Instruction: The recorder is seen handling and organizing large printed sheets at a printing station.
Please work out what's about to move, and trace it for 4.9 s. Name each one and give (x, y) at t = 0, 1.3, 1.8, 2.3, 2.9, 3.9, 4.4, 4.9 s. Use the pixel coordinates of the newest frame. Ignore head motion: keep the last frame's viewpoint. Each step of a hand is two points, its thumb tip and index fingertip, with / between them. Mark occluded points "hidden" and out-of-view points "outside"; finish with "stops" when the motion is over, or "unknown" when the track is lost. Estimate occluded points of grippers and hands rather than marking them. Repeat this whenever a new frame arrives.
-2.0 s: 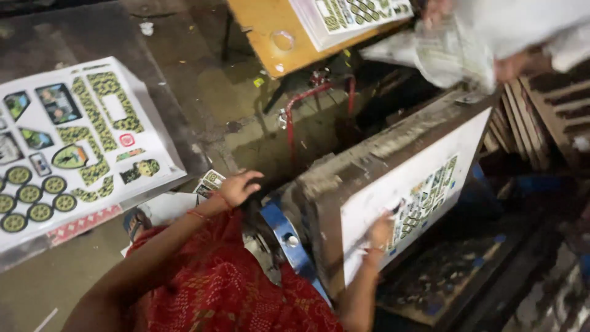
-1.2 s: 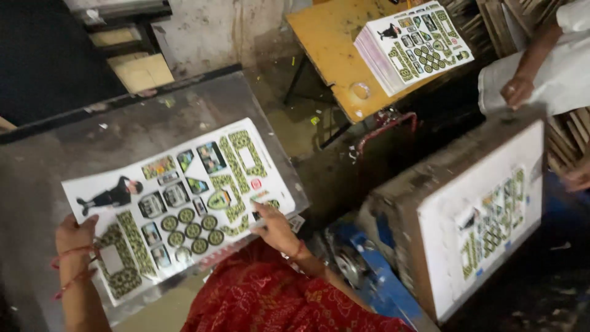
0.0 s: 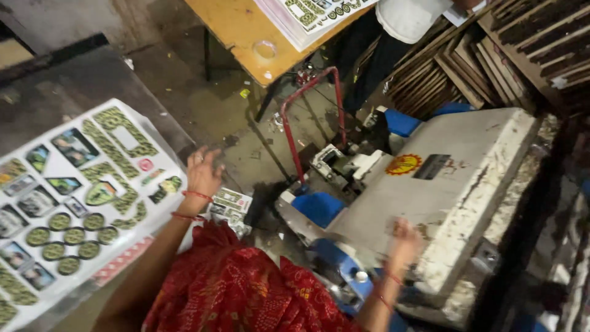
printed sticker sheet: hidden (44, 210) (58, 197) (47, 204) (47, 204) hidden hidden hidden
printed sticker sheet: (318, 9) (318, 9) hidden hidden (439, 177) (12, 201) (24, 209) (24, 209)
left hand: (223, 166)/(218, 151) outside outside (189, 172)/(187, 156) (277, 187)/(279, 176) outside outside (214, 161)/(210, 146)
right hand: (400, 231)/(401, 223) (145, 215)/(144, 176) (182, 197)/(189, 166) (299, 223)/(295, 222) (413, 193)/(410, 200) (163, 204)/(158, 155) (184, 201)/(188, 173) (374, 230)/(371, 230)

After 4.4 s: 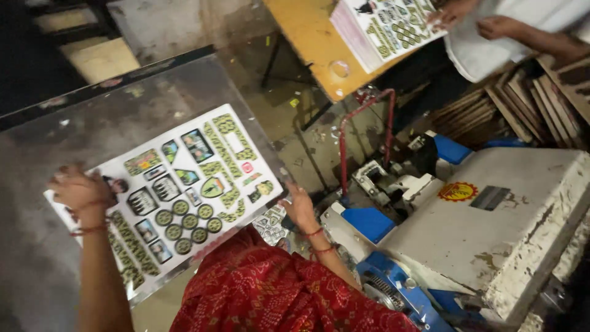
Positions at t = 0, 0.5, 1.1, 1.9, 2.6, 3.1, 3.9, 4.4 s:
printed sticker sheet: hidden hidden (442, 179) (161, 208) (148, 210) (148, 210) (148, 210) hidden
printed sticker sheet: (392, 18) (392, 18) (392, 18) (392, 18) hidden hidden (276, 175) (158, 207)
left hand: (102, 170)/(84, 168) (308, 170)/(306, 157) (363, 196)/(359, 188) (54, 210)/(29, 208) (143, 169)/(130, 168) (304, 181)/(301, 169) (225, 174)/(220, 173) (50, 208)/(29, 199)
right hand: (280, 204)/(286, 180) (442, 243)/(437, 243) (402, 190)/(404, 185) (249, 217)/(253, 177) (293, 212)/(297, 201) (462, 230)/(462, 238) (305, 205)/(305, 192) (244, 220)/(244, 182)

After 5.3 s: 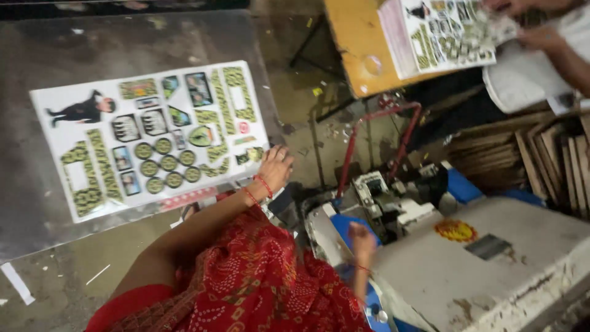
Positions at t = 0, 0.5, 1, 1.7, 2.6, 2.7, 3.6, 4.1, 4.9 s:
printed sticker sheet: hidden hidden (343, 161) (184, 135) (152, 133) (152, 133) (152, 133) hidden hidden
printed sticker sheet: (447, 32) (447, 32) (447, 32) hidden hidden hidden (259, 142) (154, 137) (157, 138)
left hand: (288, 169)/(290, 157) (344, 208)/(348, 198) (295, 143)/(293, 141) (84, 91)/(82, 79) (307, 193)/(312, 186) (315, 197)/(320, 190) (189, 119)/(183, 120) (51, 99)/(28, 80) (247, 140)/(248, 124)
right hand: (360, 229)/(357, 231) (415, 250)/(423, 242) (328, 189)/(335, 176) (255, 174)/(268, 138) (411, 271)/(413, 259) (455, 298)/(458, 285) (286, 189)/(287, 176) (242, 177)/(256, 133) (321, 221)/(320, 218)

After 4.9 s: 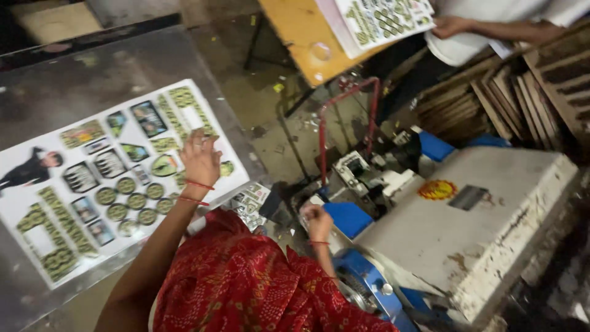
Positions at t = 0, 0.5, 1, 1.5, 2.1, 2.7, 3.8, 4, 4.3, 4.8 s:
printed sticker sheet: hidden hidden (346, 171) (105, 181) (117, 177) (123, 183) (123, 183) hidden hidden hidden
printed sticker sheet: (383, 17) (383, 17) (383, 17) (383, 17) hidden hidden (141, 169) (122, 180) (110, 173) (111, 182)
left hand: (214, 152)/(210, 136) (300, 172)/(298, 160) (286, 164)/(283, 159) (5, 183)/outside (17, 160)/(19, 149) (254, 153)/(250, 138) (54, 169)/(41, 171) (19, 184)/(6, 186) outside (77, 140)/(61, 127)
right hand: (311, 211)/(309, 209) (524, 267)/(516, 262) (305, 199)/(312, 181) (196, 199)/(198, 171) (232, 190)/(244, 161) (418, 242)/(419, 237) (229, 197)/(227, 181) (204, 199)/(202, 177) (225, 188)/(233, 149) (255, 200)/(266, 182)

